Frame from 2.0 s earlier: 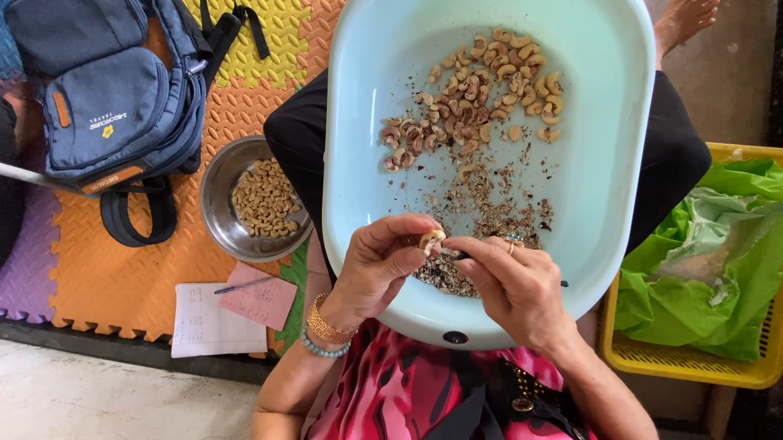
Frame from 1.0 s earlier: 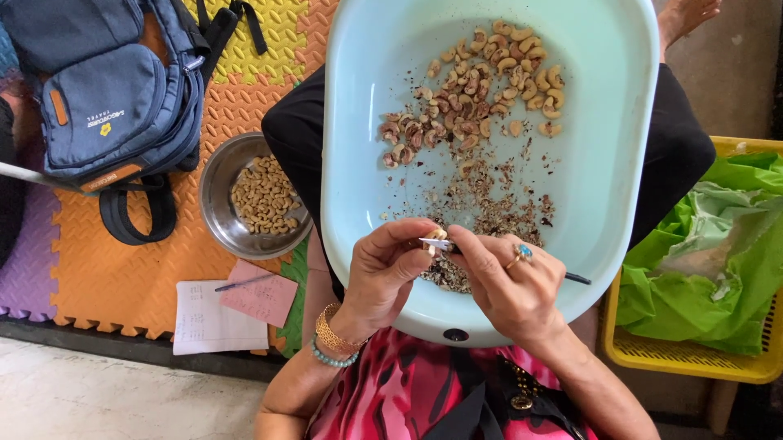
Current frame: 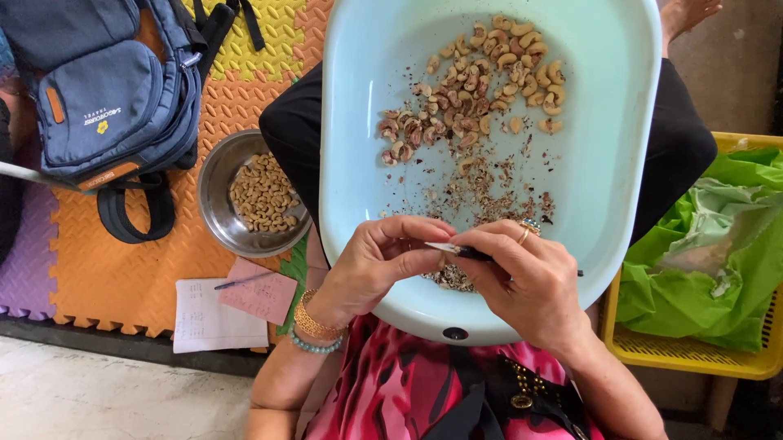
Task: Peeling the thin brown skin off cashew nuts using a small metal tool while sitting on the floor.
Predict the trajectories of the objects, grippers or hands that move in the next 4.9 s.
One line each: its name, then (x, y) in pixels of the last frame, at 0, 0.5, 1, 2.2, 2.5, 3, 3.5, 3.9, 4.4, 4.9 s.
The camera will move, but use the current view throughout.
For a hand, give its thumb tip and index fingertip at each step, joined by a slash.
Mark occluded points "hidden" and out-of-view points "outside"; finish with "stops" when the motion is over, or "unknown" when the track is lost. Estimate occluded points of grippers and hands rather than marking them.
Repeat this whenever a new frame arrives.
small black-handled peeling knife: (466, 252) (476, 246) (455, 247) (449, 244) (450, 244) (450, 245) (462, 242) (456, 239) stops
cashew nut: (443, 254) (443, 243) (423, 225) (423, 231) stops
left hand: (441, 257)/(446, 234) (440, 251)/(443, 225) (418, 236)/(418, 213) (413, 238)/(417, 217) (414, 245)/(419, 218) (420, 255)/(423, 219) stops

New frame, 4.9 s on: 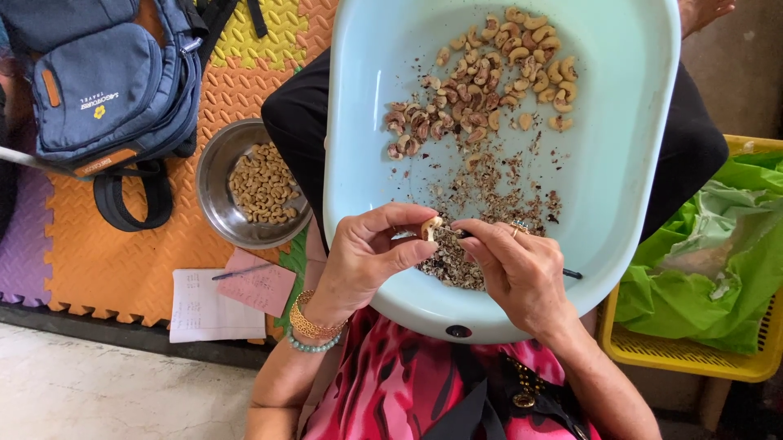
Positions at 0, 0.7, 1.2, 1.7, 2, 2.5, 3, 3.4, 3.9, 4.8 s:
small black-handled peeling knife: (465, 233) (461, 233) (483, 234) (484, 238) (480, 235) (477, 234) (468, 230) (454, 237) (455, 233) (477, 237)
cashew nut: (431, 227) (433, 228) (439, 229) (444, 229) (442, 229) (437, 237) (433, 229) (427, 228) (427, 229) (443, 247)
left hand: (431, 253)/(431, 218) (430, 247)/(435, 214) (434, 241)/(444, 212) (446, 257)/(446, 214) (440, 245)/(445, 210) (446, 254)/(444, 214) (442, 248)/(437, 209) (439, 250)/(426, 216) (437, 250)/(425, 222) (443, 261)/(452, 225)

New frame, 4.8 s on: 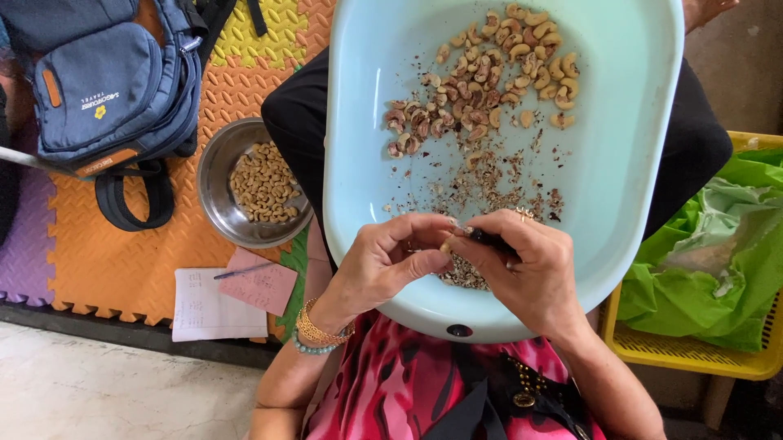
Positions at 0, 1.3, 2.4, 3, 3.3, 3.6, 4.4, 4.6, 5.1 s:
small black-handled peeling knife: (478, 236) (454, 252) (456, 253) (457, 253) (457, 247) (464, 234) (459, 238) (458, 238) (469, 237)
cashew nut: (444, 246) (427, 237) (425, 244) (426, 253) (427, 246) (436, 242) (423, 235) (421, 235) (438, 246)
left hand: (444, 260)/(453, 224) (436, 261)/(430, 222) (432, 268)/(430, 229) (433, 276)/(432, 236) (433, 260)/(435, 230) (441, 262)/(435, 234) (430, 243)/(404, 226) (427, 243)/(400, 229) (443, 253)/(433, 240)
right hand: (462, 237)/(463, 233) (461, 255)/(452, 243) (463, 255)/(454, 247) (461, 253)/(453, 239) (466, 249)/(456, 232) (469, 238)/(462, 223) (469, 248)/(465, 235) (468, 246)/(463, 234) (461, 236)/(457, 230)

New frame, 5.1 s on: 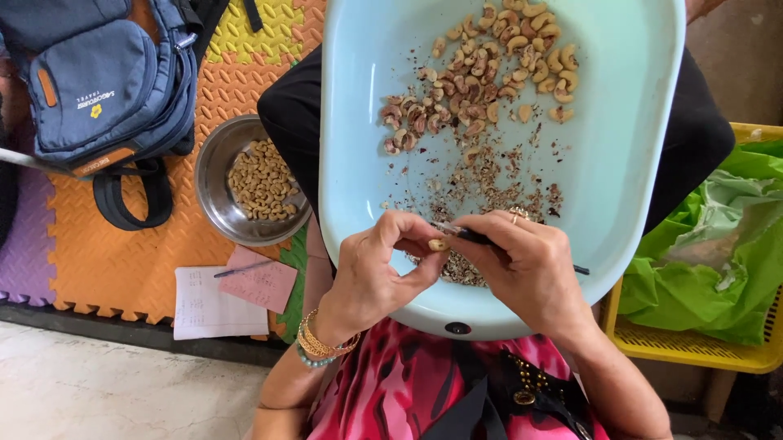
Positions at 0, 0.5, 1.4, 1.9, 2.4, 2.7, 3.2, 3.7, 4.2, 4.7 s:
small black-handled peeling knife: (469, 235) (463, 232) (472, 223) (459, 236) (454, 240) (452, 232) (598, 209) (632, 205) (626, 207) (617, 204)
cashew nut: (437, 244) (415, 222) (426, 233) (418, 218) (416, 224) (430, 239) (286, 209) hidden hidden hidden
left hand: (442, 251)/(432, 238) (426, 234)/(416, 217) (435, 243)/(428, 224) (419, 227)/(419, 205) (421, 234)/(421, 215) (433, 252)/(434, 226) (291, 212)/(281, 204) (253, 146)/(218, 125) (521, 77)/(514, 68) (484, 107)/(489, 109)
right hand: (460, 234)/(456, 228) (470, 233)/(456, 217) (478, 228)/(466, 217) (465, 239)/(456, 225) (465, 247)/(456, 232) (456, 233)/(447, 220) (603, 208)/(572, 198) (649, 208)/(604, 196) (645, 209)/(601, 195) (633, 208)/(593, 190)

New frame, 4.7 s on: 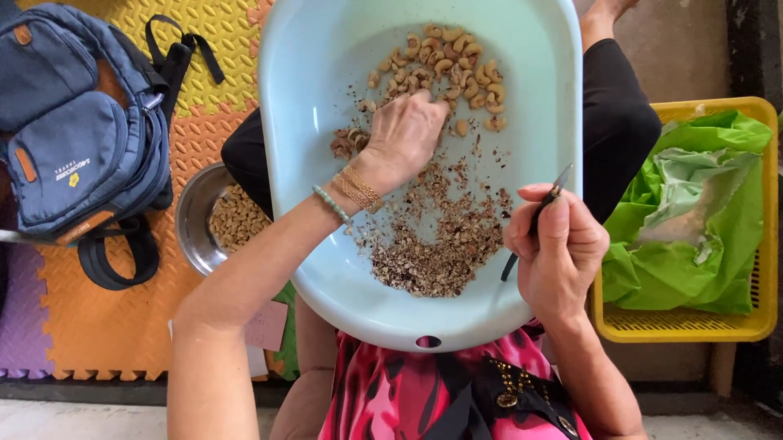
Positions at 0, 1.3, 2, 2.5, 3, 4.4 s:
small black-handled peeling knife: (546, 202) (467, 235) (431, 234) (425, 240) stops
cashew nut: hidden (414, 222) (401, 218) (391, 225) (387, 229) (397, 231)
left hand: (428, 126)/(433, 127) (403, 219)/(418, 204) (395, 240)/(399, 206) (392, 246)/(392, 210) (391, 245)/(395, 216) (386, 224)/(396, 213)
right hand: (559, 203)/(524, 191) (446, 235)/(437, 222) (437, 238)/(419, 223) (427, 244)/(414, 229) stops

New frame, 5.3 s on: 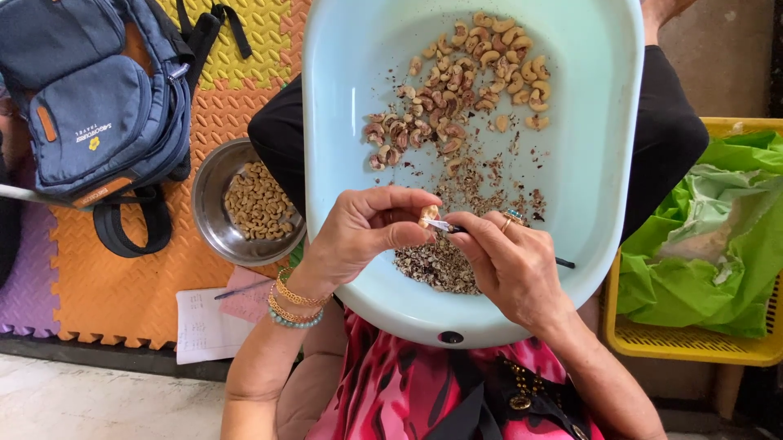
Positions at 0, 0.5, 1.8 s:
small black-handled peeling knife: (456, 230) (456, 231) (477, 214)
right hand: (460, 232)/(447, 219) (462, 235)/(445, 223) (482, 220)/(467, 210)

